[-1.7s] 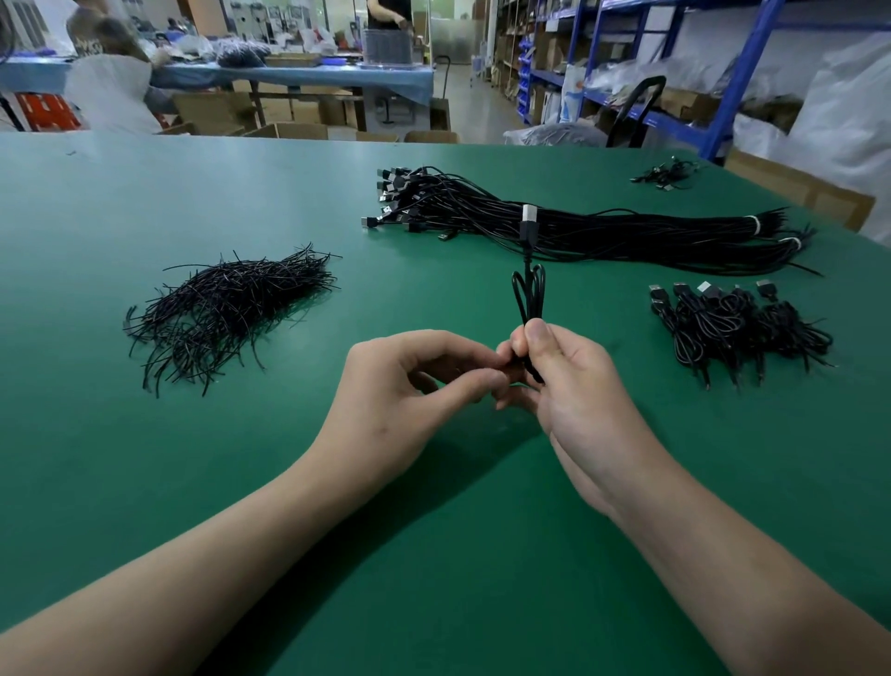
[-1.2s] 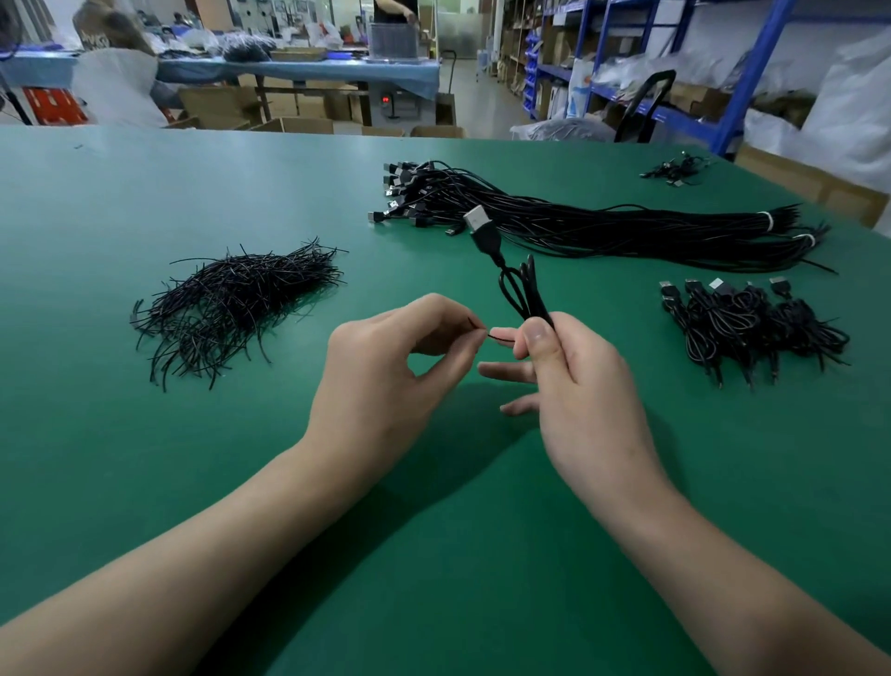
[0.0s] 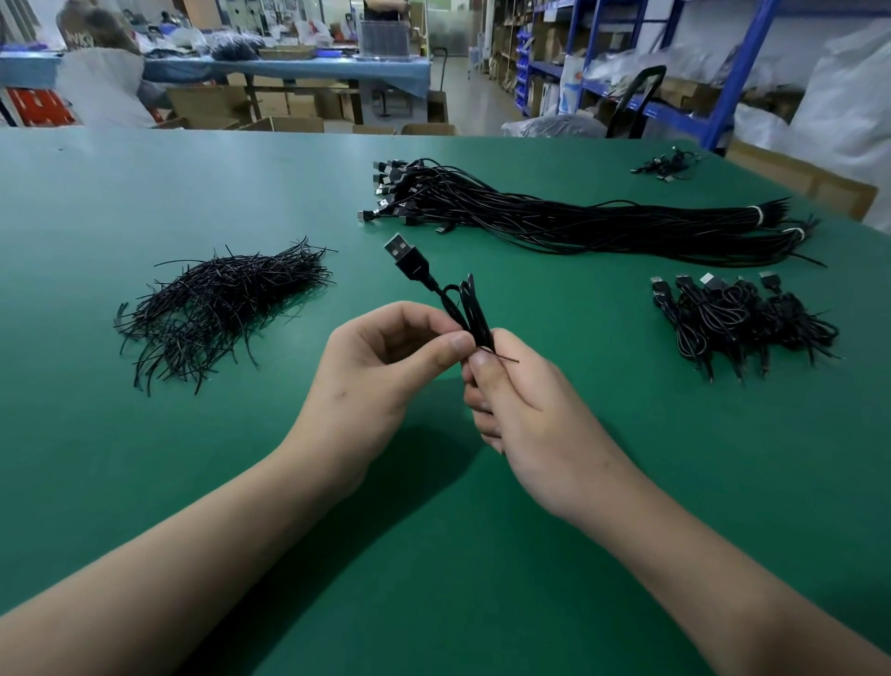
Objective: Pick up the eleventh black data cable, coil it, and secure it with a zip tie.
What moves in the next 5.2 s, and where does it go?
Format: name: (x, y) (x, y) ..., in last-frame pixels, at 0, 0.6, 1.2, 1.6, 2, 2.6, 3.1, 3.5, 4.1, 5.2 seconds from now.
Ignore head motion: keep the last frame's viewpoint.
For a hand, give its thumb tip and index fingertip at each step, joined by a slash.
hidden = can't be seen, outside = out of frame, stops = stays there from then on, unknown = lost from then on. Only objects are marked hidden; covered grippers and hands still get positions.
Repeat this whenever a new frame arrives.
black USB data cable: (477, 329) (474, 329) (472, 320) (478, 318) (469, 320) (477, 323) (483, 326) (484, 330) (457, 321) (470, 328)
black twist tie: (493, 353) (496, 349) (498, 341) (504, 340) (496, 341) (494, 341) (502, 350) (509, 357) (476, 340) (480, 348)
left hand: (469, 343)/(461, 341) (467, 341)/(457, 334) (469, 343)/(492, 343) (478, 338)/(476, 390) (478, 343)/(491, 377) (467, 342)/(482, 341) (481, 349)/(501, 344) (485, 354)/(507, 358) (458, 334)/(476, 343) (471, 344)/(469, 359)
right hand: (470, 352)/(472, 392) (472, 350)/(469, 391) (466, 347)/(462, 394) (468, 353)/(473, 396) (467, 356)/(473, 399) (475, 347)/(475, 391) (474, 348)/(486, 398) (469, 364)/(483, 409) (474, 352)/(492, 364) (484, 345)/(499, 388)

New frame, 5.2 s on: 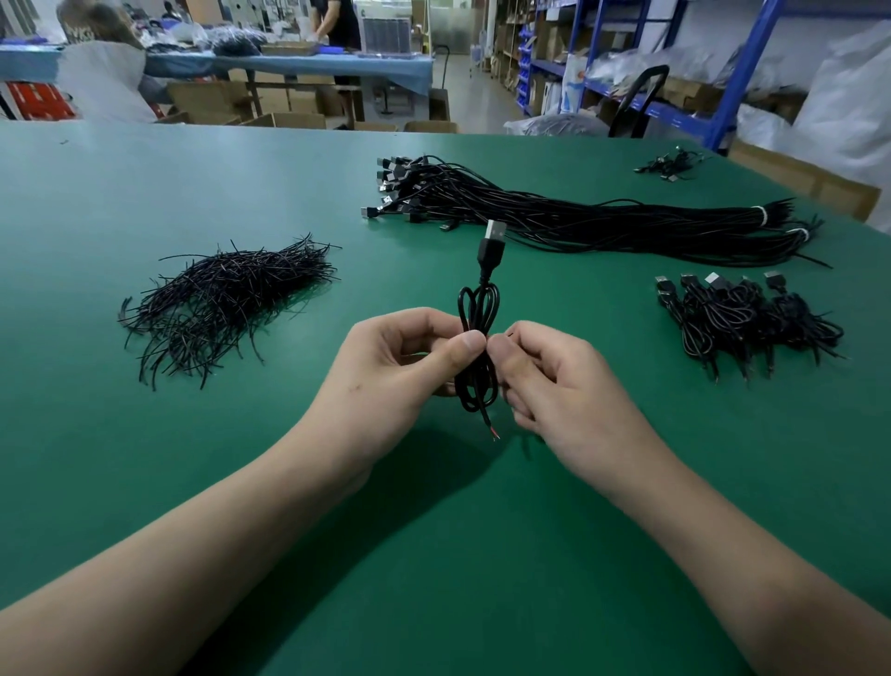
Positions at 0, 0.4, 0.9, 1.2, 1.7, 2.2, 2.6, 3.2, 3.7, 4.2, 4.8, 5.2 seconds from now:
black USB data cable: (479, 323) (489, 336) (493, 358) (491, 319) (495, 352) (474, 329) (466, 368) (482, 334) (492, 362) (484, 376) (503, 363) (505, 366)
black twist tie: (489, 344) (493, 334) (496, 340) (500, 337) (498, 337) (491, 345) (478, 350) (497, 346) (500, 340) (484, 344) (502, 350) (508, 344)
left hand: (480, 340)/(476, 355) (474, 330)/(493, 330) (486, 351)/(487, 329) (491, 331)/(477, 362) (479, 341)/(478, 310) (494, 341)/(469, 375) (489, 331)/(473, 366) (485, 349)/(480, 365) (496, 340)/(477, 386) (481, 332)/(489, 390) (503, 366)/(491, 362) (504, 346)/(490, 394)
right hand: (492, 341)/(507, 384) (499, 324)/(520, 378) (500, 336)/(480, 382) (504, 324)/(521, 379) (504, 316)/(524, 372) (490, 335)/(507, 389) (478, 348)/(514, 386) (497, 327)/(511, 383) (510, 314)/(523, 386) (491, 325)/(528, 389) (498, 320)/(492, 386) (517, 315)/(522, 384)

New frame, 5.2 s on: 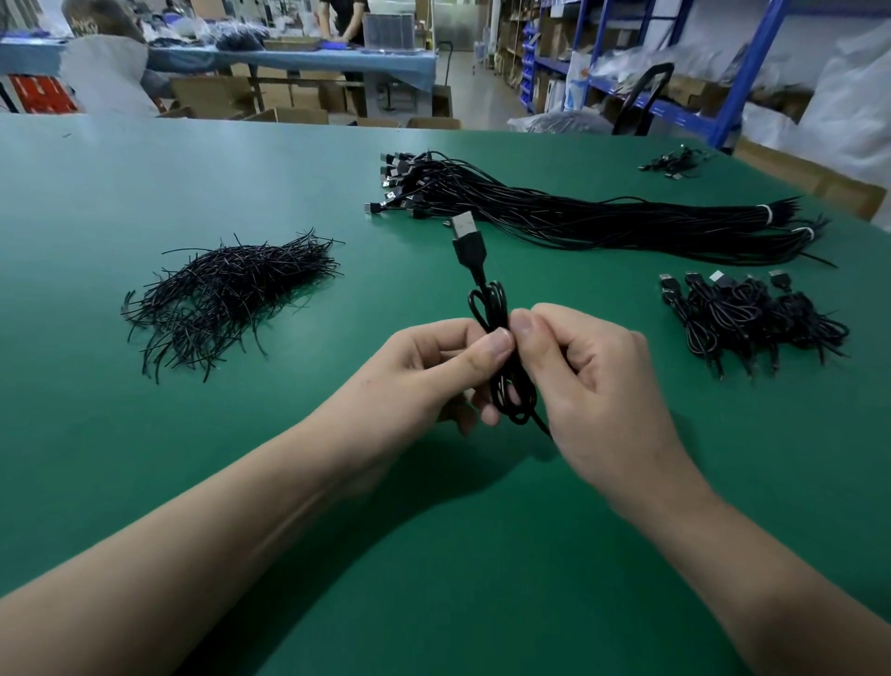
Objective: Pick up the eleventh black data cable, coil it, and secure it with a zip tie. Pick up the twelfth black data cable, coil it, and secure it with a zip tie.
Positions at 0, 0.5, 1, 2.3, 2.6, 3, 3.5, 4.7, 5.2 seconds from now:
black USB data cable: (510, 362) (515, 336) (503, 357) (470, 369) (489, 337) (784, 264) (795, 302) hidden hidden
black USB data cable: hidden hidden hidden hidden hidden hidden hidden (520, 228) (570, 142)
left hand: (509, 342)/(494, 391) (483, 331)/(490, 342) (508, 332)/(488, 377) (481, 331)/(495, 353) (462, 315)/(505, 373) (469, 325)/(495, 370) (473, 329)/(499, 373) (481, 335)/(508, 373) (477, 328)/(502, 360)
right hand: (522, 311)/(526, 381) (526, 303)/(536, 372) (522, 309)/(492, 370) (505, 390)/(458, 340) (490, 354)/(494, 326) (762, 245)/(793, 280) (752, 261)/(795, 294) (511, 225)/(503, 224) (560, 130)/(544, 126)

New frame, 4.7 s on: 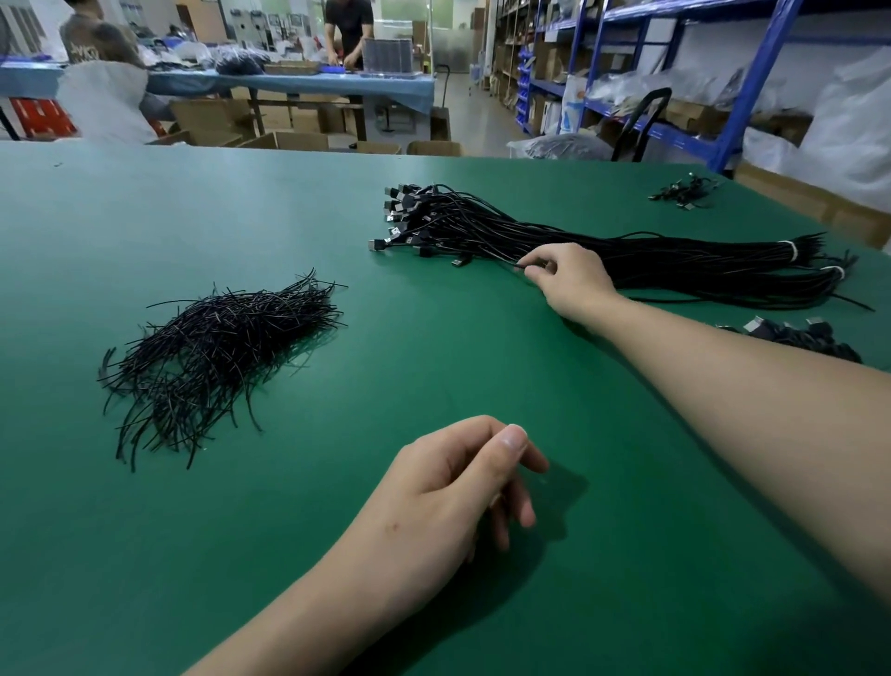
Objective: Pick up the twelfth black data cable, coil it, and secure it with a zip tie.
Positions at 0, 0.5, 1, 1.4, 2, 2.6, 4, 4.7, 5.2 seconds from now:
black USB data cable: (536, 270) (595, 186) (589, 259) (585, 279) (564, 285) (450, 291) (644, 374) (636, 297) (614, 209)
left hand: (514, 429)/(546, 472) (511, 421)/(539, 455) (568, 304)/(532, 284) (520, 272)/(552, 298) (444, 289)/(477, 306) (459, 241)/(486, 254) (562, 222)/(575, 257) (596, 291)/(575, 315) (631, 262)/(597, 299)
right hand: (526, 267)/(518, 266) (583, 173)/(567, 169) (595, 258)/(582, 267) (608, 316)/(610, 310) (649, 307)/(660, 332) (535, 270)/(522, 343) (599, 143)/(685, 225) (651, 145)/(649, 166) (582, 199)/(578, 284)

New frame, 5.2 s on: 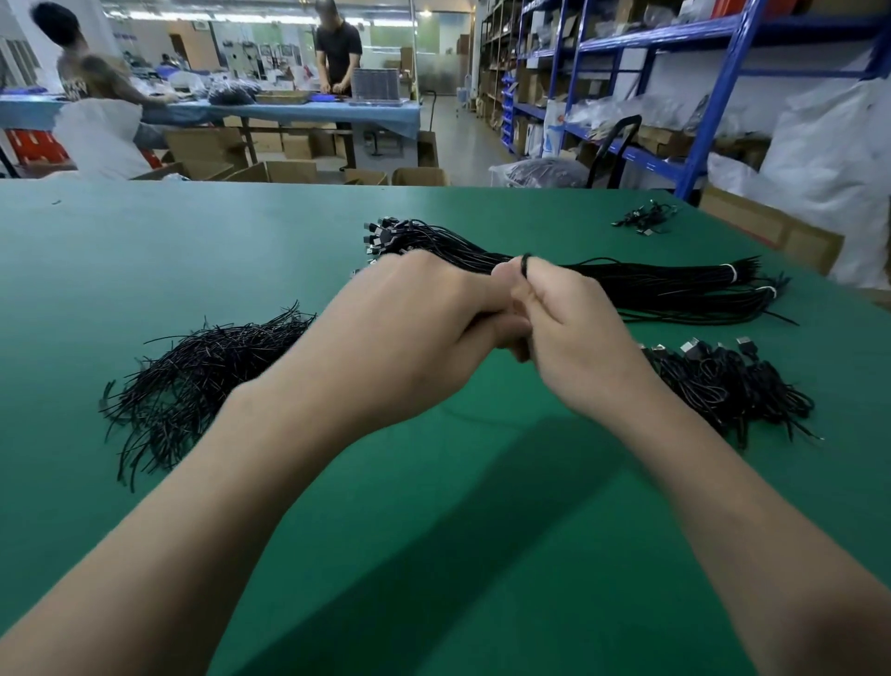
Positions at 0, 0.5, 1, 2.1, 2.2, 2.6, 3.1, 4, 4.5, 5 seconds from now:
black USB data cable: (525, 269) (474, 340) (574, 306) (553, 211) (562, 207) (555, 304) (510, 363) (479, 336) (490, 311) (510, 297)
left hand: (532, 313)/(513, 340) (469, 228)/(460, 291) (539, 332)/(541, 353) (523, 335)/(530, 361) (515, 323)/(517, 341) (518, 320)/(513, 349) (478, 296)/(449, 313) (480, 342)/(478, 337) (484, 290)/(501, 278) (485, 275)/(493, 286)
right hand: (503, 259)/(507, 325) (484, 267)/(513, 328) (575, 212)/(551, 258) (529, 216)/(517, 276) (532, 220)/(526, 273) (547, 233)/(524, 282) (457, 326)/(487, 383) (482, 332)/(488, 382) (509, 249)/(505, 293) (514, 232)/(514, 294)

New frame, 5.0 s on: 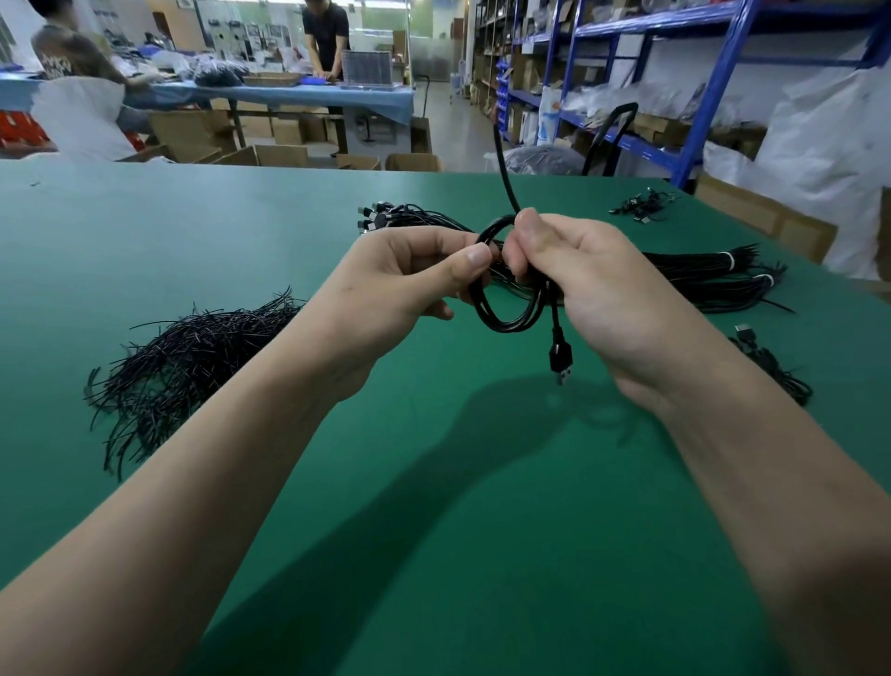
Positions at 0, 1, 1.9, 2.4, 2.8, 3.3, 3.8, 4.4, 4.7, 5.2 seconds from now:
black USB data cable: (512, 279) (563, 265) (511, 274) (456, 321) (476, 393) (461, 379) (466, 368) (459, 358) (463, 355) (481, 369)
black twist tie: hidden hidden hidden hidden hidden hidden hidden (260, 328) (245, 295) (450, 392)
left hand: (486, 255)/(494, 268) (553, 310)/(558, 275) (523, 294)/(502, 336) (448, 323)/(424, 352) (461, 390)/(448, 409) (453, 373)/(433, 395) (342, 294)/(345, 305) (257, 327)/(263, 325) (256, 261)/(262, 264) (413, 383)/(420, 384)
right hand: (517, 210)/(516, 276) (586, 231)/(552, 245) (525, 249)/(492, 268) (471, 311)/(476, 292) (461, 414)/(477, 409) (455, 389)/(472, 394) (466, 374)/(485, 398) (466, 371)/(477, 406) (469, 370)/(477, 404) (477, 373)/(458, 402)

